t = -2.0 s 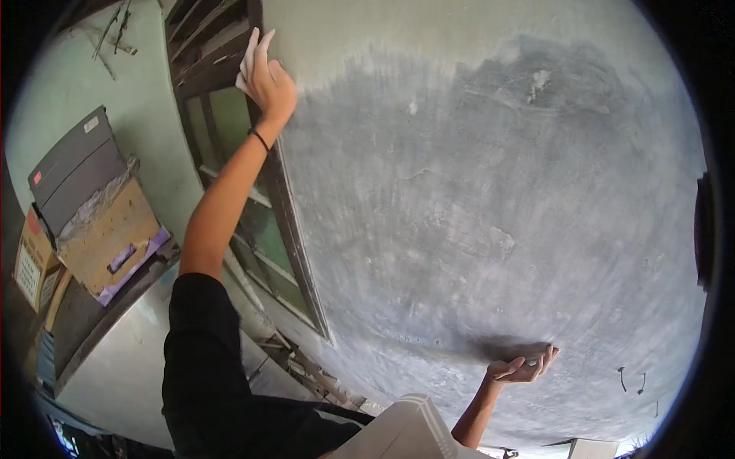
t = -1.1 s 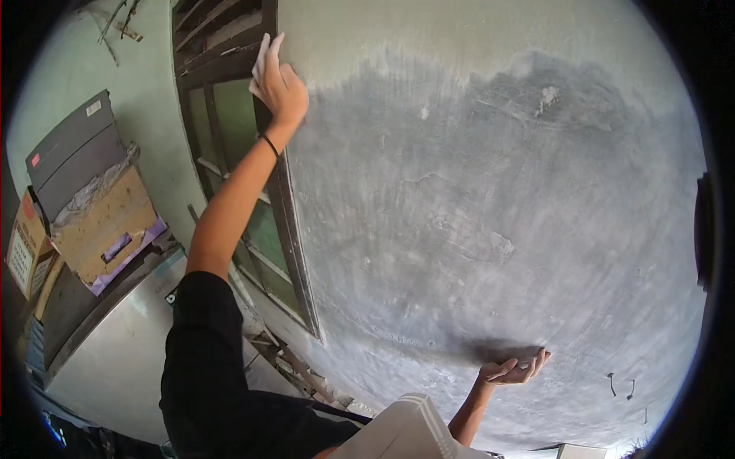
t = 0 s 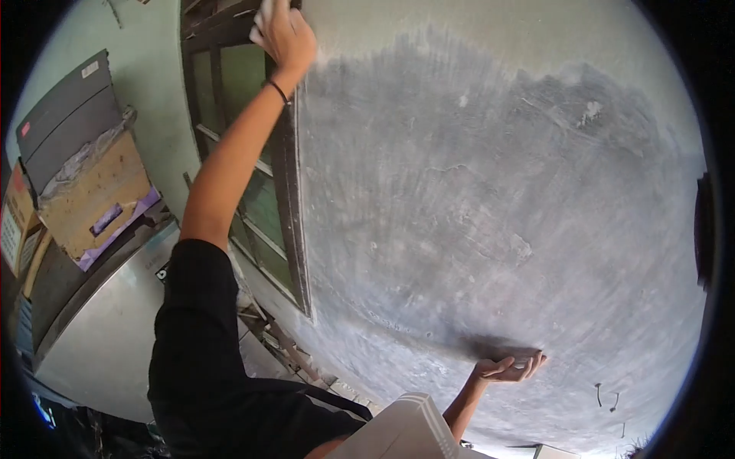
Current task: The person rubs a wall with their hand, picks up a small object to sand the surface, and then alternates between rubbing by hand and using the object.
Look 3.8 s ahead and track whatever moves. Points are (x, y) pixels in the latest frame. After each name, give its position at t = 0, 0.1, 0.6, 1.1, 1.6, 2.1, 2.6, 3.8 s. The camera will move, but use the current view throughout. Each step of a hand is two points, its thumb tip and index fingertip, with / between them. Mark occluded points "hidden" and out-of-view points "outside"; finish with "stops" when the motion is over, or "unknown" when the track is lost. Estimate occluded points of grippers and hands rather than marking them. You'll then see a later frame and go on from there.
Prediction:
left hand: (295, 20)/outside (298, 23)/outside (287, 15)/outside (284, 15)/outside (285, 27)/(282, 2) (284, 21)/outside (288, 16)/outside (297, 13)/outside

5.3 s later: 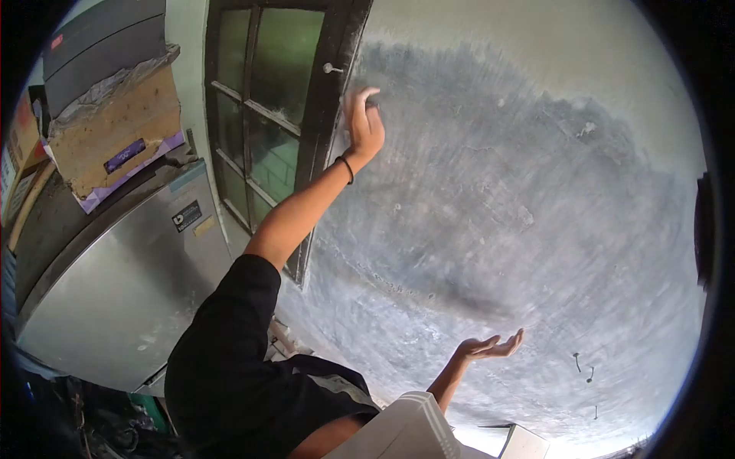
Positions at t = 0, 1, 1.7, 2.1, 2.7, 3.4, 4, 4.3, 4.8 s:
small folded piece of sandpaper: (371, 103) hidden hidden hidden hidden hidden hidden (248, 360) (243, 365)
left hand: (368, 102)/(375, 86) (276, 290)/(273, 288) (270, 334)/(266, 335) (280, 330)/(276, 329) (271, 334)/(271, 337) (262, 332)/(258, 330) (235, 331)/(231, 328) (237, 342)/(232, 341) (235, 351)/(227, 346)
right hand: (499, 337)/(518, 336) (432, 402)/(442, 399) (403, 381)/(414, 375) (397, 377)/(407, 371) (381, 381)/(387, 375) (350, 354)/(354, 345) (351, 349)/(353, 341) (350, 362)/(351, 353) (358, 368)/(361, 360)

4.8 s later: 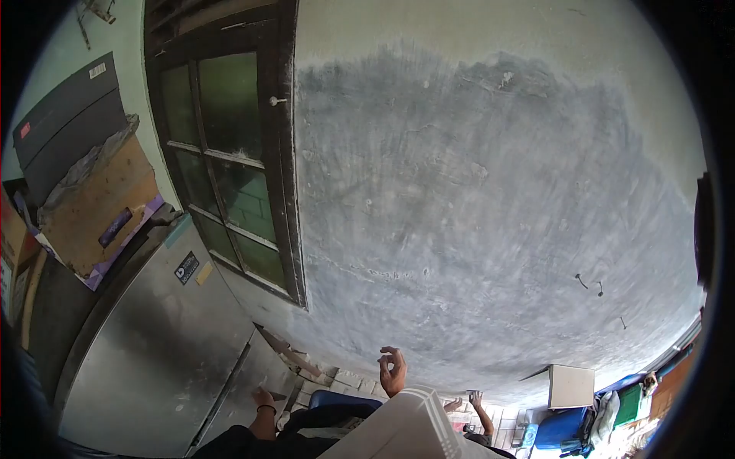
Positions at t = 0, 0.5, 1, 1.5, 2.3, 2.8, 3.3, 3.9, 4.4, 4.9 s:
left hand: (266, 386)/(257, 385) (270, 387)/(261, 386) (266, 393)/(261, 392) (268, 395)/(263, 393) (272, 402)/(269, 401) (274, 401)/(271, 399) (276, 400)/(271, 398) (272, 394)/(268, 395) (266, 392)/(269, 393) (280, 400)/(271, 390)
right hand: (383, 357)/(383, 350) (384, 358)/(384, 350) (382, 356)/(381, 348) (380, 357)/(380, 349) (380, 357)/(380, 350) (381, 355)/(380, 348) (383, 355)/(381, 348) (381, 336)/(379, 333) (425, 391)/(406, 383) (422, 440)/(409, 432)

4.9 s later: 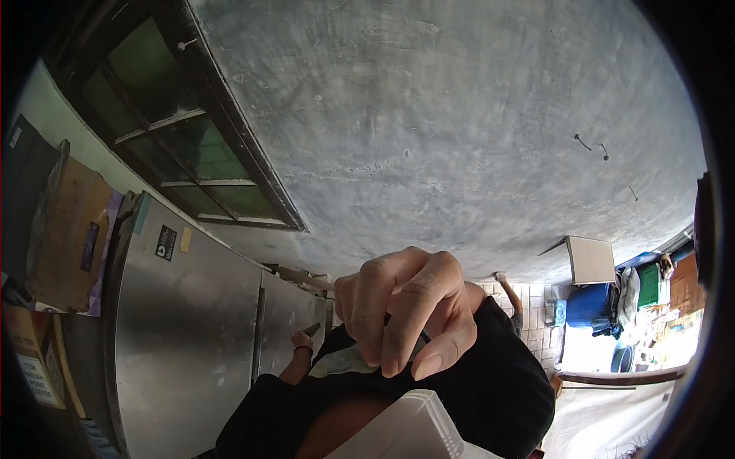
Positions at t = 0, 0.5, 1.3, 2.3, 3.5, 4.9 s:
small folded piece of sandpaper: (311, 329) (311, 338) (310, 342) (281, 266) (253, 252) (262, 251)
left hand: (310, 332)/(299, 326) (297, 334)/(297, 334) (295, 337)/(296, 336) (284, 250)/(293, 235) (250, 237)/(251, 227) (251, 249)/(261, 221)
right hand: (416, 377)/(393, 370) (422, 420)/(405, 422) (411, 437)/(392, 442) (334, 260)/(329, 249) (266, 275)/(264, 259) (275, 271)/(272, 243)

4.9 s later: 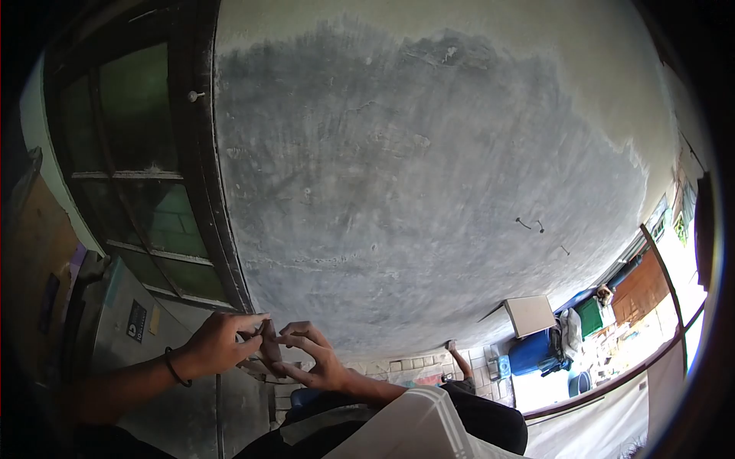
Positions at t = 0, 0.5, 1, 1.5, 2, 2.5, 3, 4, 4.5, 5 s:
small folded piece of sandpaper: (269, 343) (267, 336) (267, 337) (274, 331) (250, 313) (251, 319) (353, 74) (326, 6) (336, 27) (333, 37)
left hand: (261, 342)/(266, 313) (261, 339)/(265, 306) (263, 341)/(268, 307) (264, 338)/(263, 303) (253, 323)/(253, 299) (256, 329)/(259, 312) (258, 328)/(253, 308) (240, 319)/(239, 292) (242, 318)/(240, 292) (243, 328)/(246, 295)
right hand: (280, 362)/(281, 336) (274, 357)/(277, 330) (276, 353)/(277, 332) (291, 339)/(287, 319) (276, 340)/(263, 319) (278, 336)/(259, 312) (374, 106)/(349, 79) (313, 53)/(331, 6) (317, 73)/(339, 27) (319, 77)/(335, 30)

